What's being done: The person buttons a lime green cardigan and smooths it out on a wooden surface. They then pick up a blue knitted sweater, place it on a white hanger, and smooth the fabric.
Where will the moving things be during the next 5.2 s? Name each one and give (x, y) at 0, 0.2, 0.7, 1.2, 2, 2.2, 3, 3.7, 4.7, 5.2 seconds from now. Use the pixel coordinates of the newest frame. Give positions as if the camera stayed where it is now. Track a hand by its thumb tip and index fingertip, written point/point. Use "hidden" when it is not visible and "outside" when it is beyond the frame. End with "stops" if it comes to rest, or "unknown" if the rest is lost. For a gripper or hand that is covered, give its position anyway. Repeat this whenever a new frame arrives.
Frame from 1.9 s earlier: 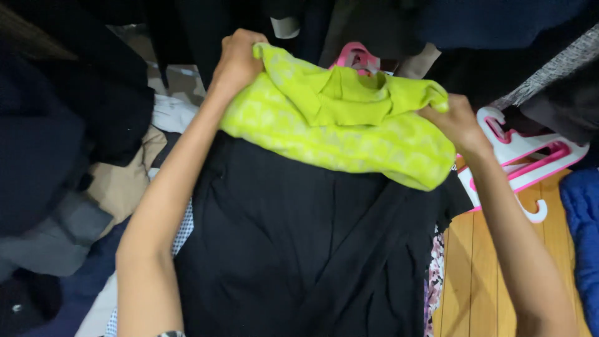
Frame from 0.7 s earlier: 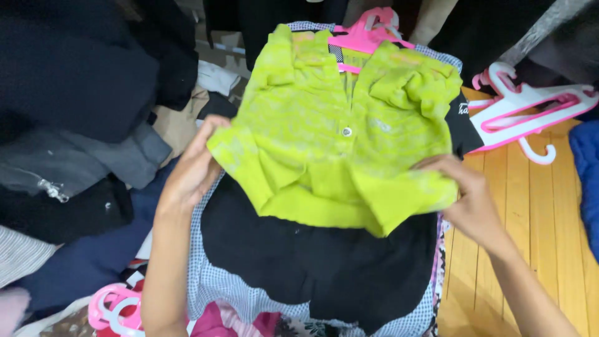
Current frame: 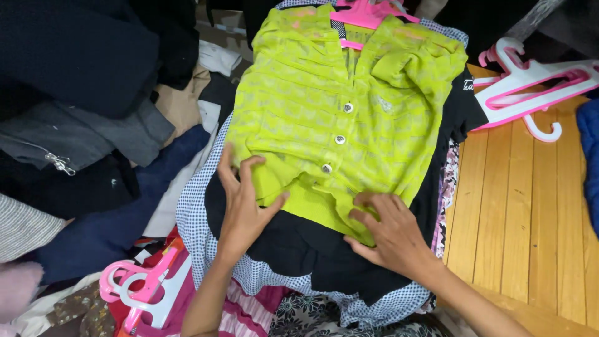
lime green cardigan: (342, 122) (342, 123) (341, 141) (337, 144) (330, 155) (331, 154) (327, 156) (330, 146) (329, 126) (317, 113)
pink plastic hanger: (359, 21) (359, 21) (359, 21) (359, 21) (359, 21) (359, 21) (361, 11) (367, 4) (367, 10) (367, 10)
left hand: (287, 197)/(264, 163) (254, 197)/(258, 169) (184, 190)/(189, 162) (231, 201)/(228, 171) (361, 130)/(356, 102) (362, 128)/(355, 102) (342, 70)/(340, 47) (351, 58)/(346, 34) (376, 133)/(357, 105) (410, 150)/(387, 118)
right hand: (348, 236)/(351, 216) (377, 222)/(365, 203) (481, 231)/(456, 229) (404, 241)/(392, 229) (426, 89)/(439, 86) (425, 162)/(431, 157) (400, 71)/(401, 66) (401, 65)/(407, 46) (461, 91)/(463, 102) (424, 167)/(423, 133)

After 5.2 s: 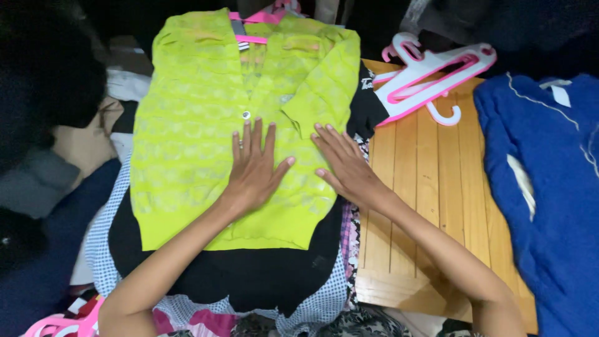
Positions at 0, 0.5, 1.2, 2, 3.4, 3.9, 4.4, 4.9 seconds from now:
blue knitted sweater: (548, 192) (548, 192) (548, 192) outside outside (589, 242) (469, 226) (462, 221)
left hand: (294, 158)/(273, 129) (389, 168)/(377, 121) (501, 187)/(499, 159) (521, 193)/(507, 136) (421, 174)/(447, 182) (407, 165)/(427, 167) (377, 145)/(371, 134) (384, 143)/(389, 113)
right hand: (315, 171)/(310, 138) (420, 181)/(420, 152) (533, 179)/(563, 162) (545, 222)/(528, 206) (582, 189)/outside (594, 203)/outside (493, 237)/(501, 222) (447, 168)/(472, 137)

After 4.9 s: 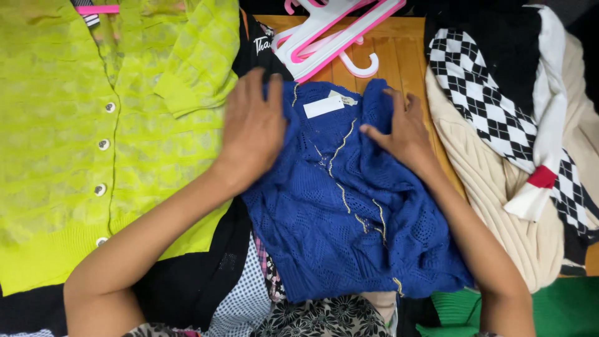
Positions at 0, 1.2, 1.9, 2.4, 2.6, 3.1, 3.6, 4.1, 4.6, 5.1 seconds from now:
blue knitted sweater: (351, 197) (356, 185) (348, 190) (348, 190) (348, 190) (348, 190) (348, 190) (350, 186) (348, 171) (342, 174)
white plastic hanger: hidden hidden hidden hidden (355, 21) (353, 67) (384, 114) (389, 112) (394, 102) (386, 104)
left hand: (278, 116)/(274, 79) (282, 119)/(287, 99) (291, 121)/(268, 93) (291, 120)/(269, 88) (290, 119)/(271, 91) (286, 112)/(277, 94) (297, 109)/(280, 95) (297, 115)/(287, 115) (272, 60)/(273, 71) (296, 76)/(286, 83)
right hand: (363, 130)/(384, 91) (405, 100)/(403, 88) (340, 52)/(335, 36) (343, 46)/(337, 41) (346, 50)/(341, 45) (357, 86)/(358, 78) (376, 112)/(377, 114) (407, 109)/(430, 108) (406, 109)/(439, 103) (397, 115)/(431, 103)

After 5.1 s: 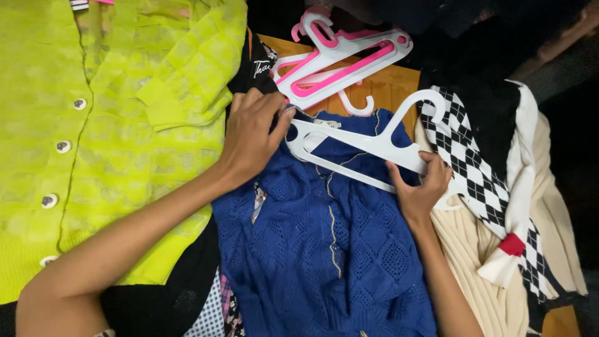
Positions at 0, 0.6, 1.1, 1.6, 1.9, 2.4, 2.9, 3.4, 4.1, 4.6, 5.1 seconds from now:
blue knitted sweater: (328, 225) (323, 218) (321, 208) (321, 208) (320, 209) (321, 209) (323, 215) stops
white plastic hanger: (376, 152) (372, 123) (363, 123) (357, 126) (367, 127) (366, 126) (357, 132) (357, 114) (354, 72) (353, 68) (354, 91)
left hand: (294, 113)/(282, 118) (293, 110)/(289, 112) (277, 113)/(282, 105) (302, 132)/(299, 127) (325, 180)/(325, 176) (276, 105)/(272, 84) (282, 118)/(292, 111) (291, 119)/(279, 110) (279, 102)/(271, 101) (278, 100)/(271, 100) (285, 109)/(274, 104)
right hand: (385, 164)/(419, 159) (384, 132)/(415, 123) (372, 135)/(402, 128) (364, 139)/(392, 127) (368, 138)/(397, 129) (372, 137)/(401, 130) (363, 141)/(390, 129) (380, 132)/(398, 125) (369, 145)/(374, 158) (398, 147)/(412, 127) (385, 141)/(416, 140)

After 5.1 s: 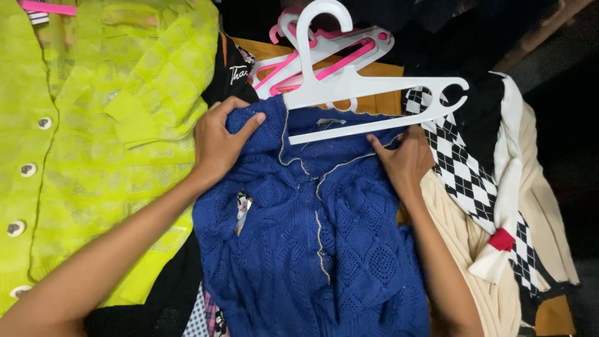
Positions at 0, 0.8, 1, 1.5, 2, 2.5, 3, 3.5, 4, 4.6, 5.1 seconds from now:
blue knitted sweater: (309, 223) (316, 219) (318, 219) (319, 218) (321, 217) (320, 218) (321, 220) (321, 221) (320, 222) (321, 214) (321, 223)
white plastic hanger: (332, 94) (337, 96) (337, 103) (338, 112) (335, 97) (335, 104) (343, 112) (344, 111) (337, 117) (352, 97) (344, 119)
left hand: (263, 116)/(251, 111) (261, 108)/(243, 103) (264, 112)/(248, 107) (266, 121)/(256, 113) (260, 112)/(250, 101) (264, 117)/(254, 105) (270, 120)/(262, 116) (270, 117)/(262, 111) (269, 121)/(262, 114) (246, 115)/(247, 107) (279, 125)/(265, 111)
right hand: (370, 141)/(401, 139) (429, 144)/(424, 106) (431, 142)/(431, 102) (430, 147)/(422, 91) (423, 129)/(415, 106) (443, 121)/(436, 122) (457, 109)/(447, 112) (443, 114)/(432, 116) (407, 121)/(405, 119) (416, 122)/(422, 115) (408, 127)/(412, 121)

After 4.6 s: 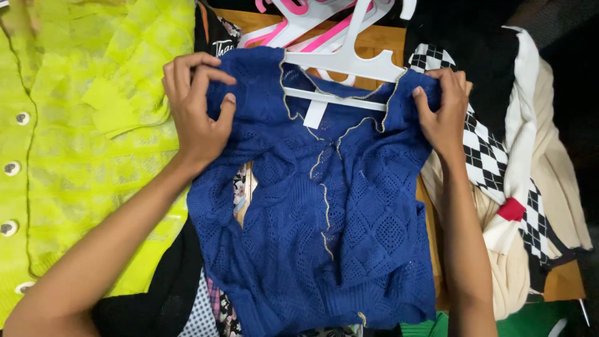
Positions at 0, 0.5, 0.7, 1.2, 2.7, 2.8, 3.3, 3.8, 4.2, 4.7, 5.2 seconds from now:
blue knitted sweater: (318, 195) (319, 204) (317, 203) (317, 195) (317, 196) (316, 196) (316, 195) (316, 195) (316, 198) (315, 211) (315, 216)
white plastic hanger: (344, 66) (337, 91) (338, 89) (305, 65) (319, 76) (319, 77) (320, 76) (320, 76) (320, 80) (315, 87) (317, 93)
left hand: (228, 94)/(229, 85) (266, 103)/(250, 88) (265, 100)/(245, 92) (236, 84)/(226, 81) (250, 97)/(242, 95) (249, 97)/(243, 94) (251, 97)/(243, 94) (251, 97)/(244, 94) (255, 100)/(246, 97) stops
right hand: (418, 89)/(425, 80) (409, 96)/(414, 88) (410, 94)/(417, 85) (379, 132)/(371, 127) (364, 177)/(355, 170) (371, 155)/(365, 154) (499, 67)/(502, 58) (433, 86)/(443, 59) (376, 135)/(367, 106) (273, 333)/(247, 333) (276, 302)/(273, 293)

